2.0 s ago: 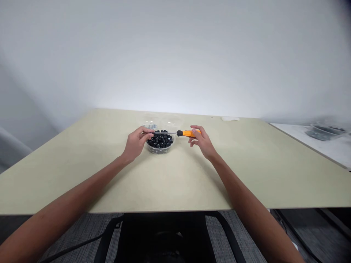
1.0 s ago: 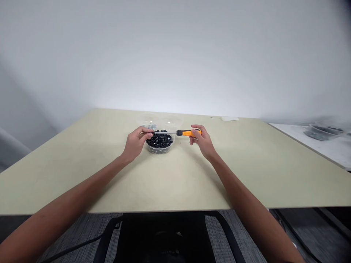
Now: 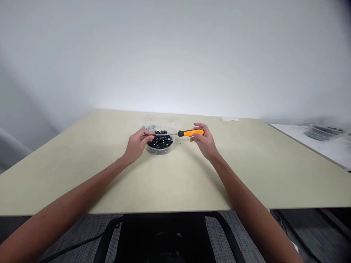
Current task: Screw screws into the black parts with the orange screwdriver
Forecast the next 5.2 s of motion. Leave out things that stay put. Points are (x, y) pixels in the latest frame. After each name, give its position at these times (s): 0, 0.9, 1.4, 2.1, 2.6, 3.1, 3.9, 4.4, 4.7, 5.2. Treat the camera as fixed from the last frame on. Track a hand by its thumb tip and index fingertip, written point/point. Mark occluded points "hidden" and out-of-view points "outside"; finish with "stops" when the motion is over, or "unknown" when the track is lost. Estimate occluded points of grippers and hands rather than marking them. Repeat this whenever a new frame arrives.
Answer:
right hand: (194, 134)/(195, 125) (194, 131)/(194, 125) (194, 129)/(192, 128) (193, 129)/(193, 128) (193, 136)/(194, 132) (191, 137)/(190, 131) (193, 130)/(191, 128) (194, 130)/(194, 128) stops

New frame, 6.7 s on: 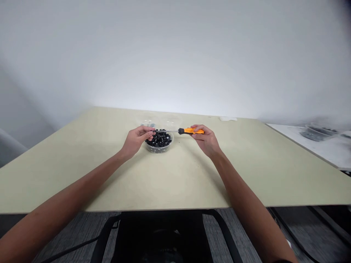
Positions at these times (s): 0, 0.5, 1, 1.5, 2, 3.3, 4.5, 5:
orange and black screwdriver: (184, 131) (184, 130) (185, 131) (184, 130) (192, 125) (184, 145) (180, 145) (180, 145)
small black part with screw: (153, 131) (153, 132) (155, 132) (154, 130) (154, 133) (108, 127) stops
left hand: (153, 132)/(154, 131) (154, 134)/(153, 132) (154, 134)/(155, 131) (153, 131)/(154, 130) (153, 134)/(157, 130) (91, 110)/(95, 109) (117, 128)/(118, 127) (109, 127)/(109, 125)
right hand: (193, 136)/(195, 132) (194, 132)/(194, 122) (194, 126)/(193, 128) (193, 127)/(193, 127) (203, 122)/(202, 125) (188, 150)/(190, 148) (190, 143)/(190, 141) (190, 144)/(189, 143)

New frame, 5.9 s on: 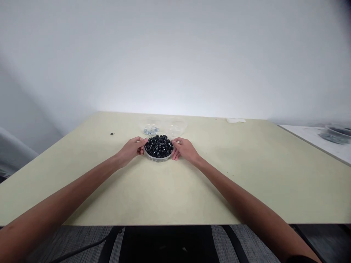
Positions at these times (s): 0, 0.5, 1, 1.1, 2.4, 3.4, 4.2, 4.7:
left hand: (149, 140)/(143, 146) (157, 148)/(158, 138) (154, 152)/(159, 141) (153, 151)/(158, 140) (150, 143)/(155, 139) (148, 143)/(152, 137) (148, 143)/(152, 138) (153, 146)/(153, 137)
right hand: (170, 140)/(171, 145) (163, 150)/(162, 137) (165, 153)/(163, 143) (165, 152)/(163, 140) (164, 132)/(165, 134) (162, 134)/(156, 136) (155, 128)/(154, 132) (159, 146)/(154, 135)

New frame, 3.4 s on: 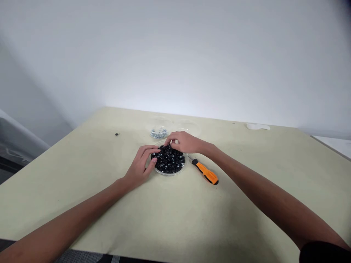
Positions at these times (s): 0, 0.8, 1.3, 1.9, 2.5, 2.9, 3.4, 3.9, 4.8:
left hand: (155, 158)/(160, 151) (155, 158)/(160, 151) (161, 164)/(161, 151) (156, 142)/(158, 142) (162, 147)/(161, 146) (164, 159)/(163, 151) (163, 154)/(163, 148) (166, 154)/(163, 153) (167, 162)/(172, 150)
right hand: (172, 145)/(165, 147) (165, 140)/(163, 143) (169, 166)/(163, 148) (172, 163)/(166, 154) (167, 168)/(164, 145) (168, 157)/(165, 150) (169, 152)/(165, 142) (170, 155)/(165, 148) (173, 162)/(169, 151)

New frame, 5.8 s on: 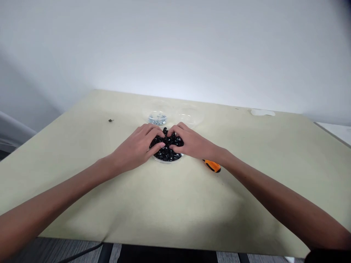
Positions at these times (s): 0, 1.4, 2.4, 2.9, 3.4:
left hand: (163, 144)/(164, 138) (155, 142)/(157, 140) (158, 135)/(161, 126) (152, 136)/(160, 133) (154, 135)/(159, 135)
right hand: (172, 147)/(168, 138) (173, 146)/(168, 134) (188, 130)/(178, 131) unknown

